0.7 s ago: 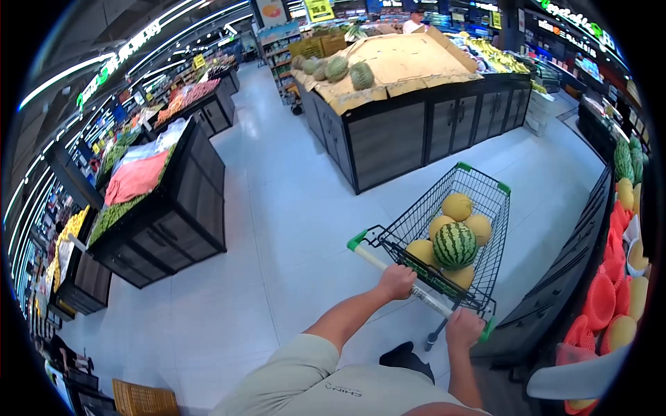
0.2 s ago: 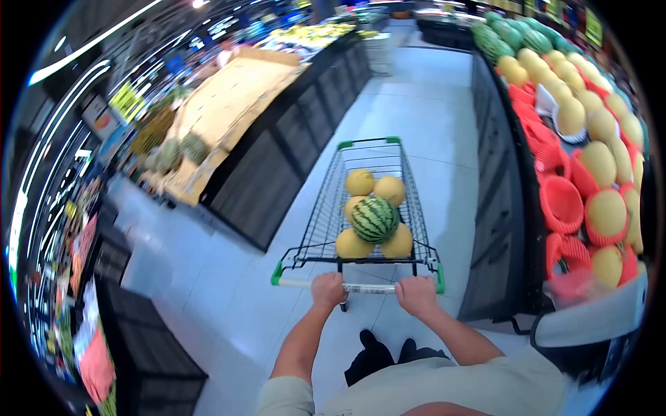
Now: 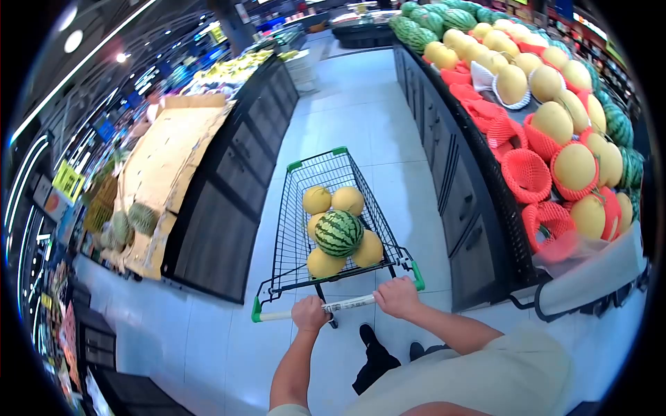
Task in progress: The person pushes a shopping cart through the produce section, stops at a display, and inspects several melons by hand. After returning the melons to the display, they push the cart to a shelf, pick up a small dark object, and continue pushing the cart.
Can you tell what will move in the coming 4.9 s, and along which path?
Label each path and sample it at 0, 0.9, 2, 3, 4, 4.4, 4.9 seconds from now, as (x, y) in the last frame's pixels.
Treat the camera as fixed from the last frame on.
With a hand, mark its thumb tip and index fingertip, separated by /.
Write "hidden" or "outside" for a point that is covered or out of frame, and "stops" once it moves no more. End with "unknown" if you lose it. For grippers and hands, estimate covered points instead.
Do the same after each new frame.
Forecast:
wire shopping cart with green corners: (333, 239) (338, 181) (369, 130) (375, 104) stops
left hand: (322, 304)/(319, 307) (319, 230)/(319, 225) (353, 168)/(351, 163) (372, 133)/(371, 130) (428, 110)/(431, 113) (443, 107)/(446, 117) (435, 101)/(444, 108)
right hand: (376, 294)/(385, 296) (369, 214)/(375, 222) (394, 150)/(399, 156) (384, 124)/(389, 131) (387, 124)/(393, 130) (383, 122)/(389, 127) (382, 118)/(388, 123)

